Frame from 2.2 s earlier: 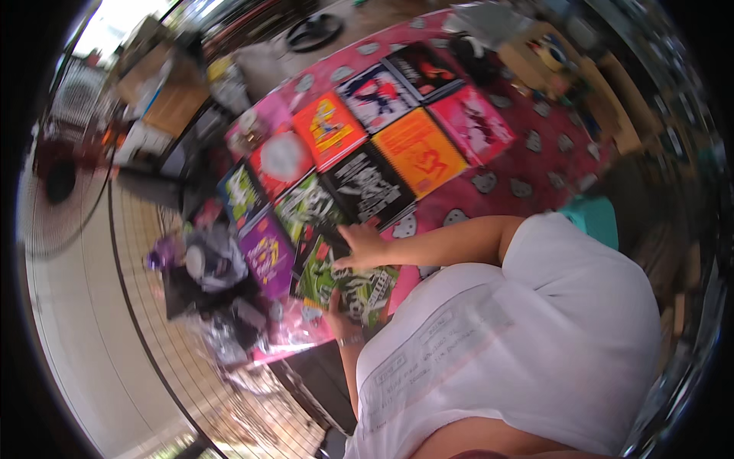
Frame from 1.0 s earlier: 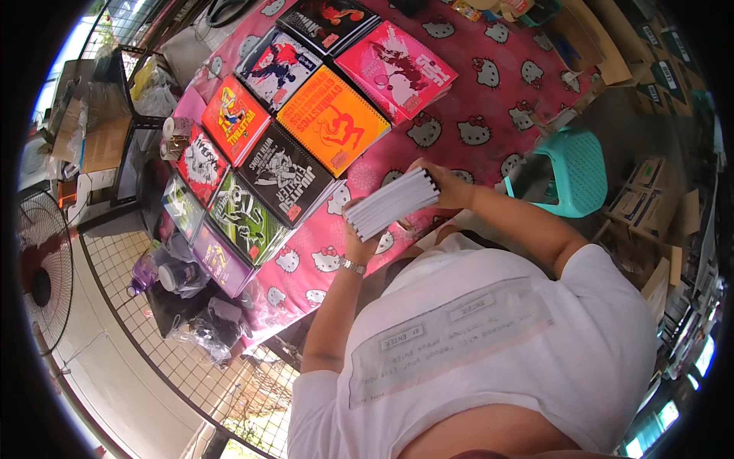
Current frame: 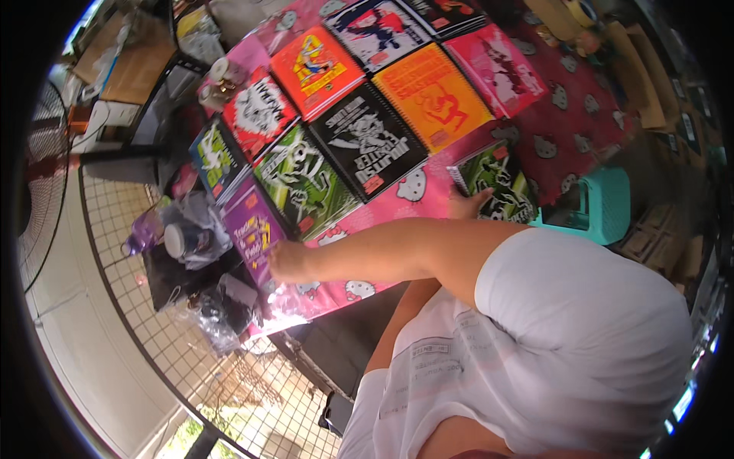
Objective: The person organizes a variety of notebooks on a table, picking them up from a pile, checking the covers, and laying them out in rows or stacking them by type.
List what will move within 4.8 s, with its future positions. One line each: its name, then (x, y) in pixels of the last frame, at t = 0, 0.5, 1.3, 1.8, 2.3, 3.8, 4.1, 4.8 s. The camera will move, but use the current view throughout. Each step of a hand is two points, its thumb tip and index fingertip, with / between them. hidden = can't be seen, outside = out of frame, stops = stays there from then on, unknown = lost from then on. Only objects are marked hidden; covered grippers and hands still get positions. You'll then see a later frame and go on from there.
stack of spiral notebooks: (495, 186) (488, 204) (544, 151) (533, 170) (521, 152) (507, 140) stops
purple track and field notebook: (255, 229) (536, 165) (528, 193) (518, 193) (519, 178) (512, 142) stops
blue-green badminton notebook: (217, 157) (217, 157) (217, 157) (217, 157) (217, 157) (221, 140) (223, 146) (294, 207)
red baseball notebook: (259, 111) (259, 111) (259, 111) (259, 111) (259, 111) (262, 106) (269, 102) (273, 153)
left hand: (490, 189)/(465, 183) (443, 172)/(463, 182) (493, 196)/(457, 181) (482, 209)/(473, 177) (488, 203)/(474, 174) (228, 154)/(216, 156) (255, 148)/(227, 138) (258, 188)/(254, 175)
right hand: (289, 267)/(280, 257) (497, 135)/(481, 144) (528, 183)/(518, 168) (519, 199)/(525, 147) (528, 188)/(522, 154) (270, 106)/(285, 86) (281, 103)/(292, 71) (295, 108)/(295, 81)

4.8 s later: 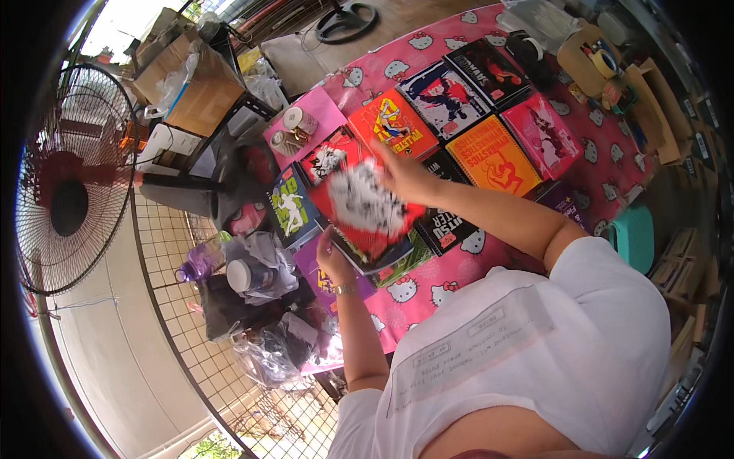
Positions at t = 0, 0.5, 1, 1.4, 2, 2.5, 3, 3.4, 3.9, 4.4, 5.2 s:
red baseball notebook: (367, 207) (393, 219) hidden hidden hidden hidden hidden hidden hidden hidden hidden
orange-red volleyball notebook: (392, 125) (399, 121) (404, 230) (395, 226) (392, 261) hidden hidden hidden hidden hidden hidden
navy and white sports notebook: (443, 100) (443, 100) (443, 100) (444, 101) (408, 212) (404, 224) hidden hidden hidden hidden hidden
black basketball notebook: (489, 71) (489, 71) (489, 71) (489, 71) (489, 71) (433, 109) (394, 224) (395, 227) hidden hidden hidden
pink tennis notebook: (542, 135) (542, 135) (542, 135) (542, 135) (542, 135) (542, 135) (541, 137) (471, 143) (404, 228) (369, 251) hidden
orange gymnastics notebook: (493, 157) (493, 157) (493, 157) (493, 157) (493, 157) (493, 157) (493, 157) (493, 157) (499, 163) (419, 264) (387, 292)
black jiujitsu notebook: (445, 220) (445, 220) (445, 220) (445, 220) (445, 220) (445, 220) (445, 220) (445, 220) (445, 220) (445, 220) (447, 194)
left hand: (337, 234)/(333, 222) (375, 233)/(347, 215) (357, 225)/(374, 217) (375, 226)/(348, 216) (367, 229)/(362, 221) (385, 236)/(365, 218) (388, 233)/(356, 214) (378, 235)/(351, 220) (384, 231)/(367, 219) (353, 263)/(357, 250) (374, 305)/(362, 297)
right hand: (386, 167)/(386, 142) (418, 124)/(420, 105) (388, 123)/(386, 108) (453, 107)/(476, 78) (458, 99)/(470, 69) (445, 101)/(436, 88) (547, 120)/(561, 109) (474, 142)/(484, 128) (515, 162)/(529, 135) (399, 243)/(384, 238) (445, 171)/(444, 143)

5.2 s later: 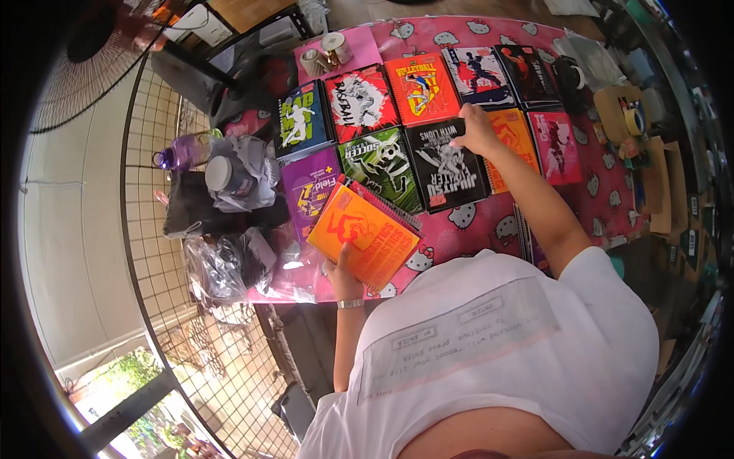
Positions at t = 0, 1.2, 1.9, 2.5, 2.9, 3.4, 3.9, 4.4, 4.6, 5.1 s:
orange gymnastics notebook: (362, 236) (399, 263) hidden hidden hidden hidden hidden hidden hidden hidden
black jiujitsu notebook: (447, 164) (362, 246) hidden hidden hidden hidden hidden hidden hidden hidden
green soccer notebook: (380, 170) (328, 220) (356, 244) (385, 271) hidden hidden hidden hidden hidden hidden
purple track and field notebook: (312, 187) (312, 187) (300, 186) (349, 235) (430, 260) (481, 251) (530, 242) (555, 236) (568, 224) (568, 224)
left hand: (346, 244)/(334, 234) (331, 256)/(339, 246) (334, 261)/(345, 248) (334, 260)/(339, 253) (413, 271)/(400, 242) (416, 264)/(416, 252) (480, 244)/(477, 213) (528, 225)/(511, 202) (501, 220)/(491, 201) (318, 118)/(309, 117)
right hand: (455, 140)/(464, 114) (329, 204)/(320, 198) (308, 166)/(306, 149) (361, 232)/(359, 178) (457, 256)/(452, 215) (464, 269)/(466, 219) (546, 244)/(555, 229) (571, 233)/(567, 238) (580, 209)/(594, 203) (385, 89)/(394, 85)

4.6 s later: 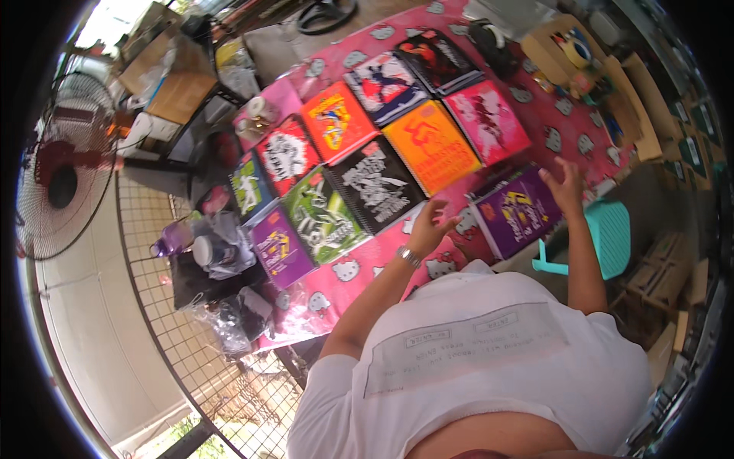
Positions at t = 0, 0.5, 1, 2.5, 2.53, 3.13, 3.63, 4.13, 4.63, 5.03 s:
blue-green badminton notebook: (249, 187) (251, 172) (252, 188) hidden hidden hidden hidden hidden hidden hidden
red baseball notebook: (288, 155) (291, 147) (287, 150) (342, 192) (344, 190) hidden hidden hidden hidden hidden
orange-red volleyball notebook: (336, 120) (336, 120) (336, 120) (322, 221) (325, 217) (295, 222) (302, 231) hidden hidden hidden
navy and white sports notebook: (385, 87) (385, 87) (385, 87) (385, 87) (385, 87) (340, 223) (337, 217) hidden hidden hidden
black basketball notebook: (437, 61) (437, 61) (437, 61) (437, 61) (437, 61) (437, 61) (420, 59) (334, 217) (315, 255) hidden
pink tennis notebook: (486, 122) (486, 122) (486, 122) (486, 122) (486, 122) (486, 122) (486, 122) (494, 115) (338, 224) (338, 260)
left hand: (455, 216)/(442, 200) (266, 176)/(260, 177) (253, 189)/(232, 198) (304, 224)/(307, 216) (308, 223)/(306, 217) (316, 225)/(313, 221) (316, 229)/(310, 223) (324, 228)/(307, 219) (313, 251)/(314, 240) (320, 265)/(313, 261)
right hand: (544, 174)/(560, 161) (309, 131)/(317, 123) (279, 158)/(282, 129) (335, 131)/(344, 123) (344, 110)/(355, 105) (362, 181)/(353, 187) (408, 81)/(412, 78) (472, 129)/(486, 107) (382, 230)/(369, 232) (474, 176)/(452, 163)

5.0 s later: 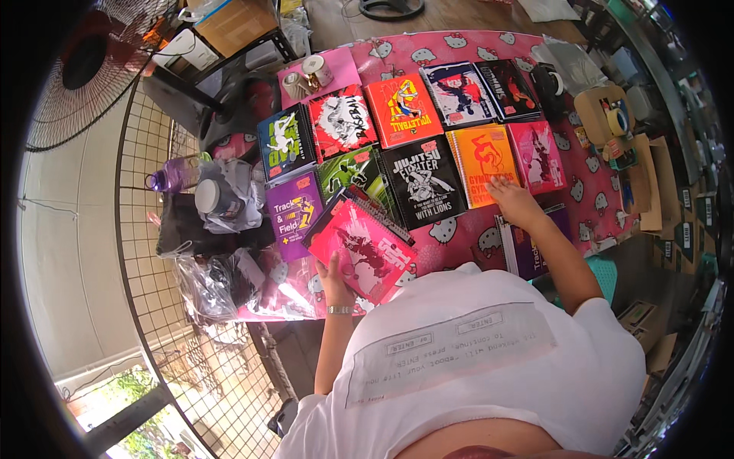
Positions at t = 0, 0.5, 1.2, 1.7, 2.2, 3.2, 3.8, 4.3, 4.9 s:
pink tennis notebook: (360, 250) (392, 262) hidden hidden hidden hidden hidden hidden hidden
orange gymnastics notebook: (484, 164) (345, 249) (303, 282) hidden hidden hidden hidden hidden hidden
black jiujitsu notebook: (423, 180) (420, 180) (348, 276) (320, 289) (345, 296) hidden hidden hidden hidden
green soccer notebook: (353, 178) (353, 178) (353, 178) (350, 206) (298, 256) (322, 226) hidden hidden hidden
purple track and field notebook: (296, 215) (296, 215) (296, 215) (296, 215) (296, 215) (371, 259) (423, 270) (483, 255) (540, 239)
left hand: (338, 251)/(327, 245) (338, 260)/(330, 250) (322, 290)/(332, 276) (302, 309)/(307, 292) (297, 293)/(307, 276) (330, 282)/(340, 260) (417, 280)/(392, 249) (407, 276)/(404, 261) (536, 245)/(527, 240)
right hand: (504, 199)/(488, 182) (396, 196)/(409, 166) (369, 252)/(343, 257) (374, 239)/(354, 220) (345, 279)/(337, 271) (378, 254)/(386, 210) (444, 276)/(451, 228) (445, 269)/(451, 232) (559, 242)/(554, 222)

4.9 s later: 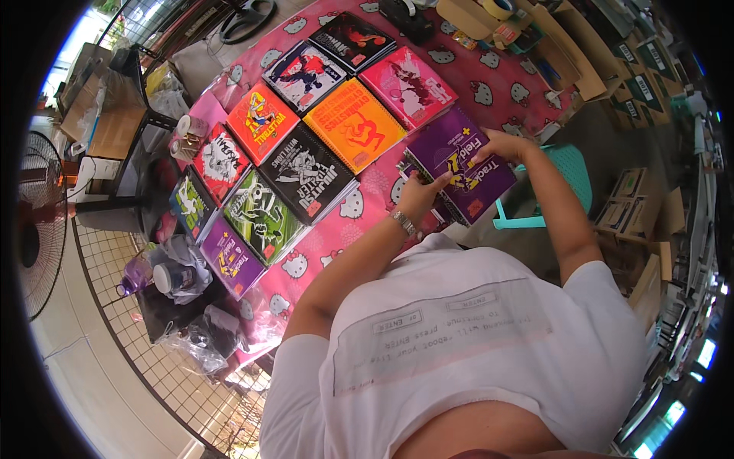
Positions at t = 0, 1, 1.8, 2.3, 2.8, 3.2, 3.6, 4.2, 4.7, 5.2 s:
purple track and field notebook: (462, 164) (479, 149) stops
blue-green badminton notebook: (192, 204) (195, 202) (157, 222) hidden hidden hidden hidden hidden hidden hidden
red baseball notebook: (220, 163) (222, 164) (206, 204) (285, 220) (293, 206) (299, 195) hidden hidden hidden hidden
orange-red volleyball notebook: (262, 120) (262, 120) (262, 120) (262, 120) (292, 241) (281, 222) (282, 217) (284, 245) hidden hidden
navy and white sports notebook: (305, 77) (305, 77) (305, 77) (305, 77) (305, 77) (305, 80) (261, 135) (293, 206) hidden hidden
black basketball notebook: (352, 40) (352, 40) (352, 40) (352, 40) (352, 40) (352, 40) (352, 40) (351, 33) (277, 211) (277, 203)
left hand: (447, 175)/(441, 174) (200, 212)/(189, 222) (141, 259)/(156, 216) (278, 238)/(269, 230) (238, 247)/(262, 225) (273, 233)/(268, 226) (272, 221)/(266, 219) (264, 223)/(267, 220) (243, 230)/(260, 213) (273, 218)/(266, 212)
right hand: (475, 160)/(466, 141) (228, 160)/(236, 137) (208, 197)/(196, 181) (279, 113)/(288, 97) (250, 224)/(245, 224) (315, 76)/(334, 52) (276, 124)/(274, 105) (370, 18)/(381, 13) (228, 180)/(216, 172) (425, 61)/(432, 48)

